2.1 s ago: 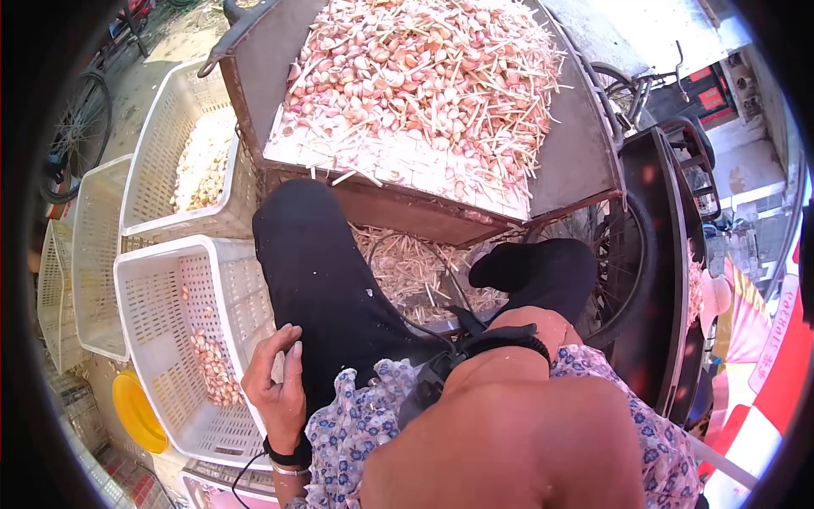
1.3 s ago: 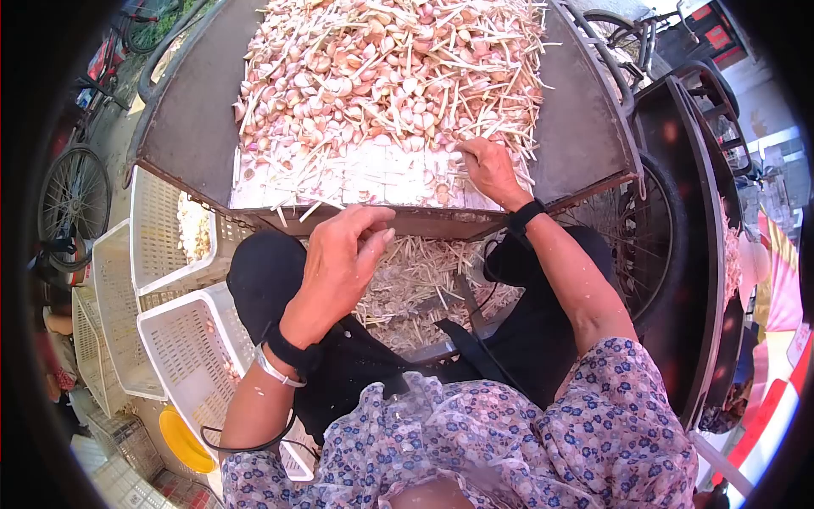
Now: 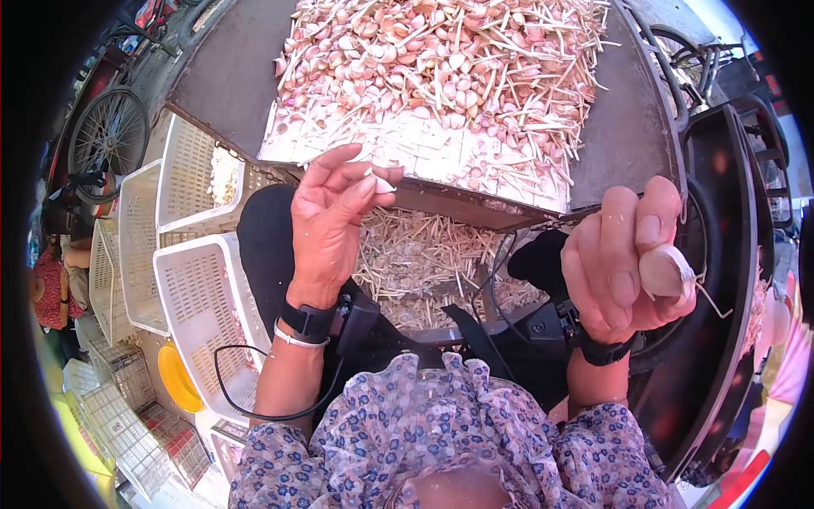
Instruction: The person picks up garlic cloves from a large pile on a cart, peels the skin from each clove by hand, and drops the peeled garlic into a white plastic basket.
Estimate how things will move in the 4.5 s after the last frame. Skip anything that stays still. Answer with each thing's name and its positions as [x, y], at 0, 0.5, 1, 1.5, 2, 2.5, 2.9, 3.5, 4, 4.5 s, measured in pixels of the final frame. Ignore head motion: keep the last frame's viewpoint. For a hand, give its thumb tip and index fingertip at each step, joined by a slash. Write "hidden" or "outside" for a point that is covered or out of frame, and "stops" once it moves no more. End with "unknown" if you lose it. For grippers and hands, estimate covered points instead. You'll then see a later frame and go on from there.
small white garlic clove: [382, 185] [322, 256] [375, 283] [248, 286] [227, 301] [204, 320] [182, 337] hidden hidden hidden
left hand: [369, 183]/[360, 145] [329, 270]/[306, 223] [377, 290]/[379, 274] [285, 301]/[274, 277] outside outside [193, 338]/[173, 346] [199, 241]/[194, 215] [496, 192]/[496, 178] [516, 166]/[516, 153]
right hand: [679, 300]/[654, 221] outside outside [220, 276]/[214, 233] [516, 204]/[520, 171] [514, 167]/[517, 160] [492, 146]/[497, 146] [526, 174]/[547, 158] [553, 176]/[557, 169] [548, 168]/[553, 165]

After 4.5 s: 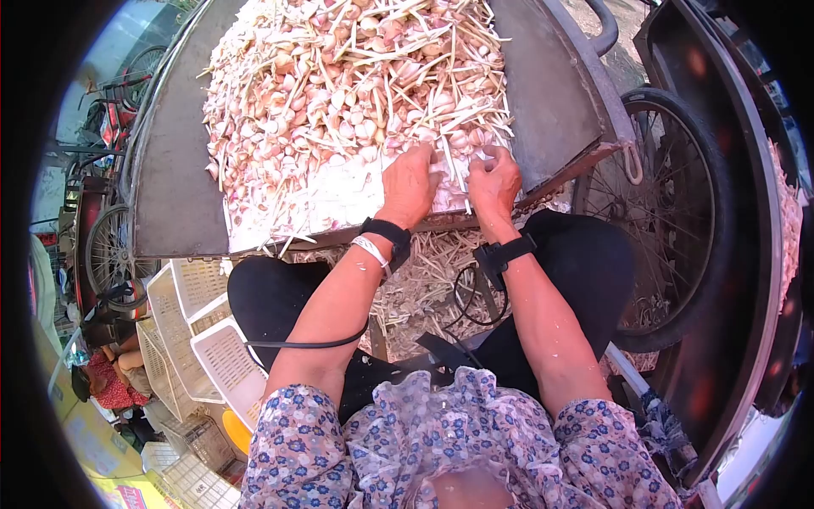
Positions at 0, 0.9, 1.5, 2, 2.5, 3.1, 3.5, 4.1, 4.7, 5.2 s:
pale pink garlic clove: hidden [453, 136] [453, 136] [453, 139] [428, 250] outside [246, 384] hidden hidden hidden
pale pink garlic clove: hidden hidden hidden hidden hidden hidden hidden [492, 140] [455, 146] [450, 180]
left hand: [438, 175]/[432, 161] outside [221, 361]/[209, 360] [262, 291]/[248, 266] outside outside [232, 392]/[239, 366] [239, 370]/[246, 369] [350, 190]/[351, 174] [468, 150]/[467, 143]
right hand: [476, 160]/[485, 152] [460, 152]/[461, 130] [444, 148]/[434, 133] [433, 160]/[435, 143] unknown

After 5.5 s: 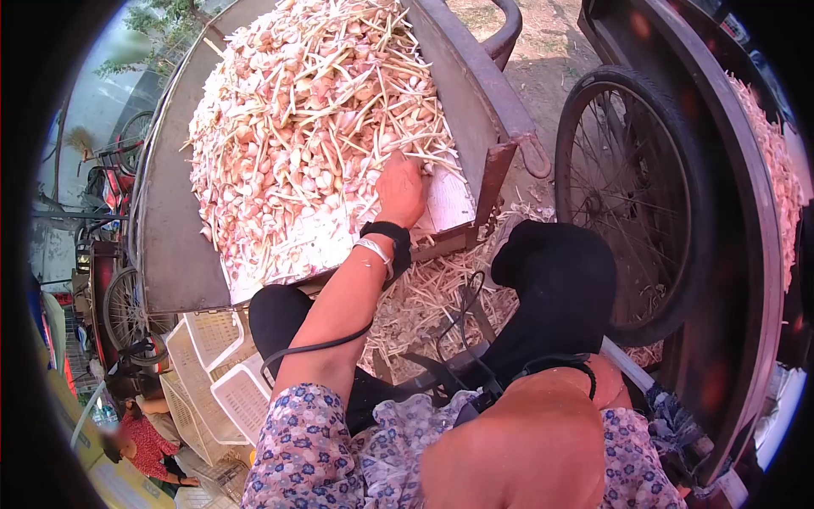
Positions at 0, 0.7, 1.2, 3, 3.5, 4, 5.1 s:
pale pink garlic clove: [334, 272] outside hidden hidden hidden hidden hidden
plump pinkish-white garlic clove: hidden [354, 297] [229, 336] [244, 382] hidden hidden hidden
pale pink garlic clove: hidden hidden hidden hidden [393, 187] [221, 408] hidden
left hand: [428, 177]/[424, 166] [360, 306]/[365, 296] [237, 343]/[232, 332] [231, 380]/[233, 370] [224, 371]/[221, 364] [356, 212]/[351, 200] [390, 323]/[388, 311]
right hand: outside outside/[203, 508] [291, 298]/[288, 278] [231, 392]/[219, 377] [394, 191]/[394, 177] [231, 402]/[220, 381] [222, 433]/[202, 408]

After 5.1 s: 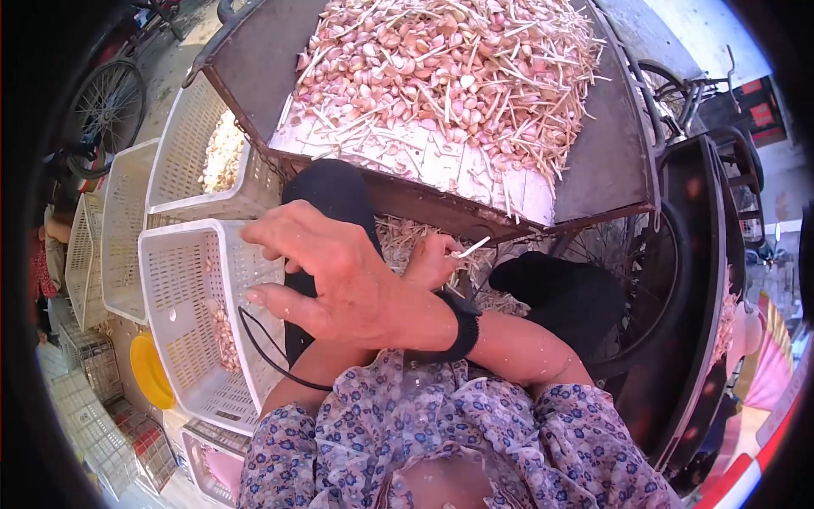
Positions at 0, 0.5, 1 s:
left hand: [456, 264]/[455, 253] [475, 213]/[477, 198] [499, 165]/[502, 156]
right hand: [268, 292]/[261, 231] [504, 196]/[502, 191] [514, 172]/[518, 164]

